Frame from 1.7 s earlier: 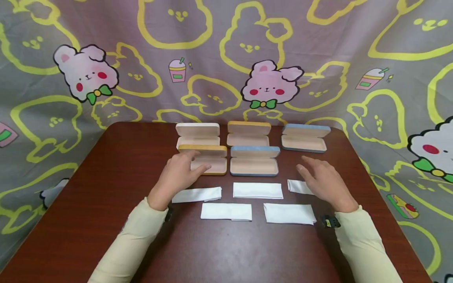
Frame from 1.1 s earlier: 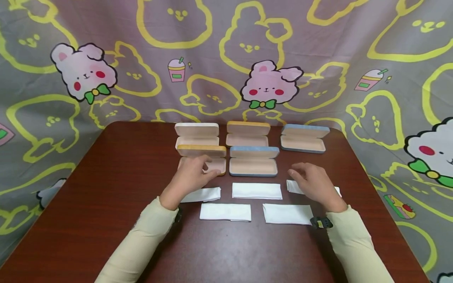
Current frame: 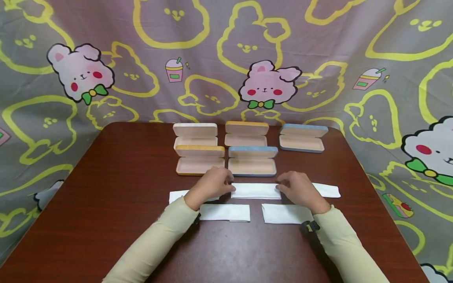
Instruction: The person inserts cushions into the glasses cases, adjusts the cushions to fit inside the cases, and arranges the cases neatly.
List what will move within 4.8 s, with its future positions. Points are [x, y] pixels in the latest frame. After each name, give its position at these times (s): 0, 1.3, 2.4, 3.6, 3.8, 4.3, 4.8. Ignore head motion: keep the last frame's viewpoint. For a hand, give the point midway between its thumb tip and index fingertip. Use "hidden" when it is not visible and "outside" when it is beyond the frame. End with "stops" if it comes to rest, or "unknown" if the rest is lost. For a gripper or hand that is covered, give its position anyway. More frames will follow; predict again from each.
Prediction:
folded white cloth cushion: [256, 191] [256, 190] [253, 174] [252, 166] stops
left hand: [234, 185] [236, 187] [234, 170] [233, 163] stops
right hand: [277, 184] [278, 188] [274, 171] [272, 164] stops

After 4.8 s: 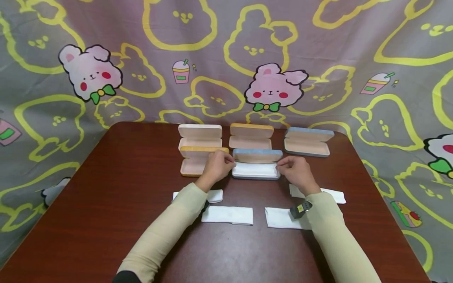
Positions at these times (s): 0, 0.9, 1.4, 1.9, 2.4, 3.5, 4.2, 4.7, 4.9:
folded white cloth cushion: [214, 196] [214, 196] [214, 196] [214, 196] [214, 196] [214, 196] [214, 196] [194, 195] [195, 196]
left hand: [235, 163] [233, 157] [234, 159] [234, 163] [235, 167] [214, 177] [189, 187] [181, 197] [180, 200]
right hand: [278, 167] [280, 157] [279, 159] [280, 163] [280, 167] [273, 170] [227, 180] [217, 190] [217, 192]

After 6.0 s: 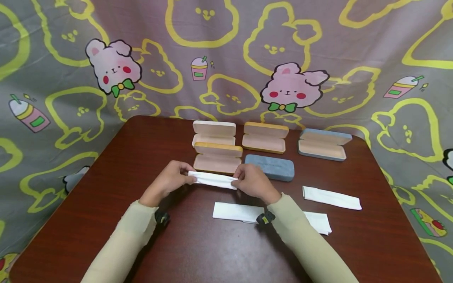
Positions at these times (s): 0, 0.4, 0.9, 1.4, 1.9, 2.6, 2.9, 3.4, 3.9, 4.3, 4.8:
folded white cloth cushion: [212, 180] [215, 165] stops
left hand: [195, 178] [198, 162] [199, 159] [199, 159] [199, 159] [192, 149] [195, 148] [196, 148] [196, 151] [196, 153] [196, 156]
right hand: [233, 182] [235, 168] [235, 163] [235, 163] [237, 165] [244, 155] [242, 153] [240, 154] [239, 156] [239, 160] [239, 162]

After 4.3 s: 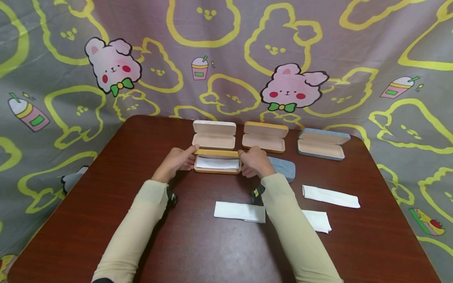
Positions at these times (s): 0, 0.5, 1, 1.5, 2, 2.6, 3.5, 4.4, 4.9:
folded white cloth cushion: [240, 212] [240, 212] [240, 212] [240, 212] [240, 212] [240, 212] [240, 213] [242, 199] [239, 186]
left hand: [196, 153] [197, 155] [197, 159] [196, 161] [212, 177] [221, 202] [221, 209] [222, 200] [220, 187]
right hand: [240, 159] [240, 162] [243, 167] [245, 168] [254, 180] [258, 203] [264, 213] [263, 197] [257, 181]

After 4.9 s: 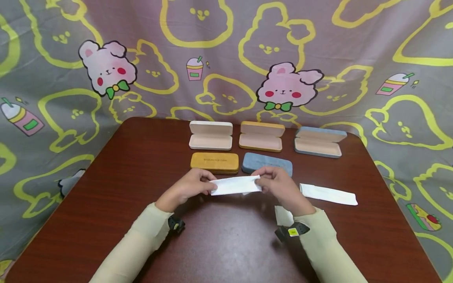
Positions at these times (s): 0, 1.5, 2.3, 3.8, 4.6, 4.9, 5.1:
folded white cloth cushion: [236, 186] [211, 141] [208, 137] [210, 143] stops
left hand: [217, 187] [194, 142] [191, 137] [193, 141] [186, 131] stops
right hand: [253, 181] [228, 135] [221, 134] [227, 139] [234, 134] stops

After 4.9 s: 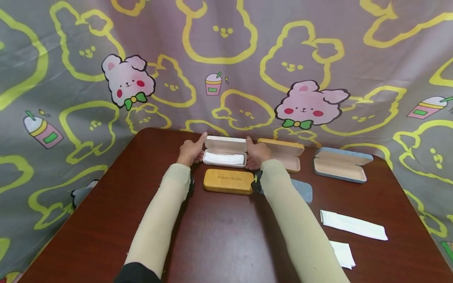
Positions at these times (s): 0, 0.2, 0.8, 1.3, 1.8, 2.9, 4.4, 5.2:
left hand: [204, 143] [205, 144] [204, 146] [203, 149] [204, 152] [259, 177] [301, 243] [304, 241]
right hand: [248, 147] [248, 148] [247, 149] [246, 154] [248, 156] [283, 176] [340, 242] [347, 250]

